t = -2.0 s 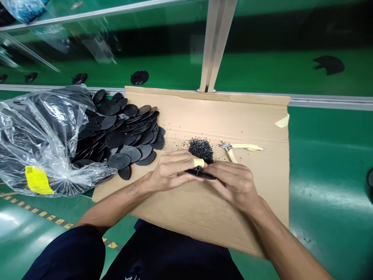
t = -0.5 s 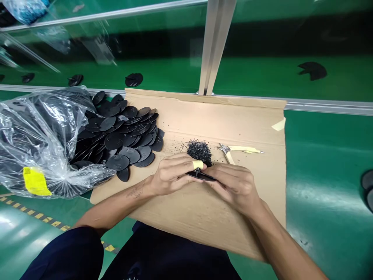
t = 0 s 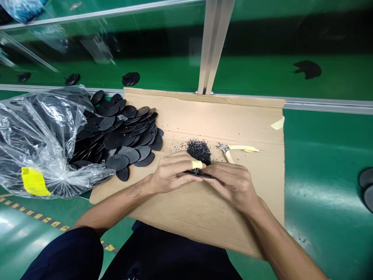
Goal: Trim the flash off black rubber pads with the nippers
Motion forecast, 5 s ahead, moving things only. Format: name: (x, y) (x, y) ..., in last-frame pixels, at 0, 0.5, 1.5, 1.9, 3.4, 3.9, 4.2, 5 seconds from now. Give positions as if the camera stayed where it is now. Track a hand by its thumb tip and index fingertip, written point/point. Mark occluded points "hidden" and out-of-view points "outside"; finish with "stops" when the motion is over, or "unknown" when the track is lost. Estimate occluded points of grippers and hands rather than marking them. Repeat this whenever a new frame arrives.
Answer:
yellow-handled nippers: (230, 149) (230, 149) (226, 149) (217, 162) (209, 178) (220, 164) stops
stack of black rubber pads: (199, 173) (191, 176) (180, 144) (188, 155) (195, 164) (197, 164) stops
left hand: (204, 182)/(209, 166) (198, 172)/(201, 170) (183, 136)/(183, 133) (195, 159)/(197, 148) (194, 163)/(201, 159) (193, 163)/(197, 155) (195, 165)/(198, 158) (195, 167)/(197, 159)
right hand: (205, 173)/(199, 173) (202, 174)/(197, 170) (225, 152)/(227, 142) (213, 163)/(209, 149) (209, 168)/(202, 165) (220, 159)/(213, 153) stops

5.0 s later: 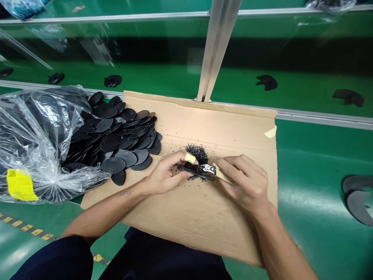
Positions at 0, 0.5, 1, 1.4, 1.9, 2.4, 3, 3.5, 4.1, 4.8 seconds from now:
yellow-handled nippers: (217, 171) (216, 173) (215, 170) (215, 162) (222, 154) (227, 154) stops
stack of black rubber pads: (195, 171) (195, 173) (194, 172) (193, 167) (190, 157) (193, 162) (197, 168) (196, 169) (199, 173) (201, 175)
left hand: (193, 171)/(196, 164) (195, 174)/(196, 165) (195, 175)/(197, 166) (192, 168)/(200, 161) (191, 154)/(187, 160) (193, 160)/(192, 161) (198, 168)/(194, 168) (196, 171)/(197, 169) (193, 172)/(204, 167) (195, 182)/(207, 167)
right hand: (216, 164)/(211, 160) (215, 165)/(208, 160) (217, 163)/(211, 161) (216, 159)/(214, 154) (216, 157)/(219, 150) (223, 160)/(214, 159) (207, 169)/(215, 180) (208, 170)/(208, 174) (210, 171)/(205, 173) (207, 171)/(207, 173)

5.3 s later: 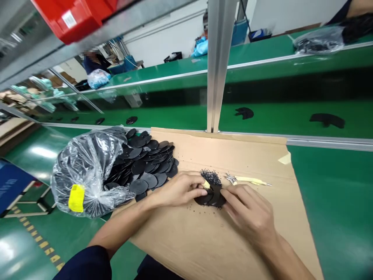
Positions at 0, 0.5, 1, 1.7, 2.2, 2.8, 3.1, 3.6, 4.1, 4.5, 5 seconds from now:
stack of black rubber pads: (210, 196) (182, 125) (171, 124) stops
bunch of curved black rubber pads: (245, 113) (245, 113) (245, 113) (263, 128) (234, 189) (236, 191) (225, 196) (223, 193) (216, 193) (213, 194) (212, 197)
oval black rubber pad: hidden hidden hidden hidden hidden (164, 140) (187, 157) (207, 189) (199, 191) (199, 192) (201, 195)
left hand: (208, 187)/(199, 191) (185, 120)/(183, 119) (228, 143)/(224, 144) (250, 129)/(254, 131) (175, 151)/(174, 151) (164, 138)/(163, 142) (180, 153)/(184, 151) (207, 193)/(205, 187) (198, 186)/(196, 178) (199, 190)/(201, 177) (204, 192)/(203, 183)
right hand: (226, 190)/(220, 193) (235, 189)/(228, 192) (228, 191)/(227, 200) (250, 186)/(250, 175) (230, 186)/(226, 187) (235, 179)/(233, 183) (226, 188)/(218, 180) (215, 190)/(214, 188) (203, 194)/(208, 193) stops

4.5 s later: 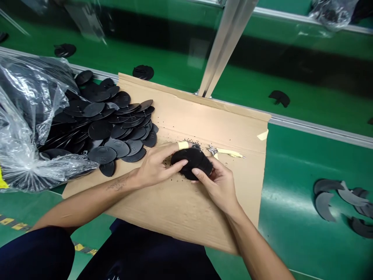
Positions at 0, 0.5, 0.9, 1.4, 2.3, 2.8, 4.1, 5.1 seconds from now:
bunch of curved black rubber pads: (201, 165) (200, 168) (200, 168) (201, 169) (193, 176) stops
oval black rubber pad: (186, 163) (187, 165) (187, 165) (189, 166) (185, 173) (187, 173) (185, 174) (184, 175)
left hand: (186, 160)/(190, 146) (191, 162)/(191, 153) (191, 163)/(191, 153) (192, 167)/(193, 156) (192, 179)/(198, 168) (191, 177)/(198, 168) (192, 180)/(201, 163) (191, 179)/(196, 168)
right hand: (192, 167)/(195, 163) (191, 167)/(194, 165) (191, 168)/(194, 166) (194, 166)/(197, 173) (197, 173)/(187, 171) (195, 174)/(186, 172) (201, 171)/(192, 170) (197, 173)/(189, 168)

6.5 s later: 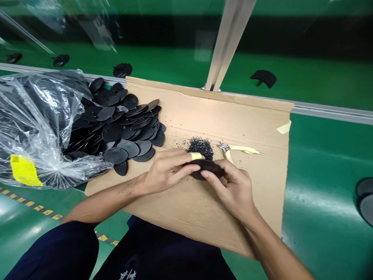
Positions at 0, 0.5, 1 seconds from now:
bunch of curved black rubber pads: (210, 170) (206, 175) (204, 175)
oval black rubber pad: (200, 168) (196, 173) (192, 172)
left hand: (200, 167)/(202, 158) (197, 174)/(200, 160) (199, 178)/(204, 161)
right hand: (203, 168)/(205, 169) (213, 174)/(203, 173) (207, 173)/(202, 173)

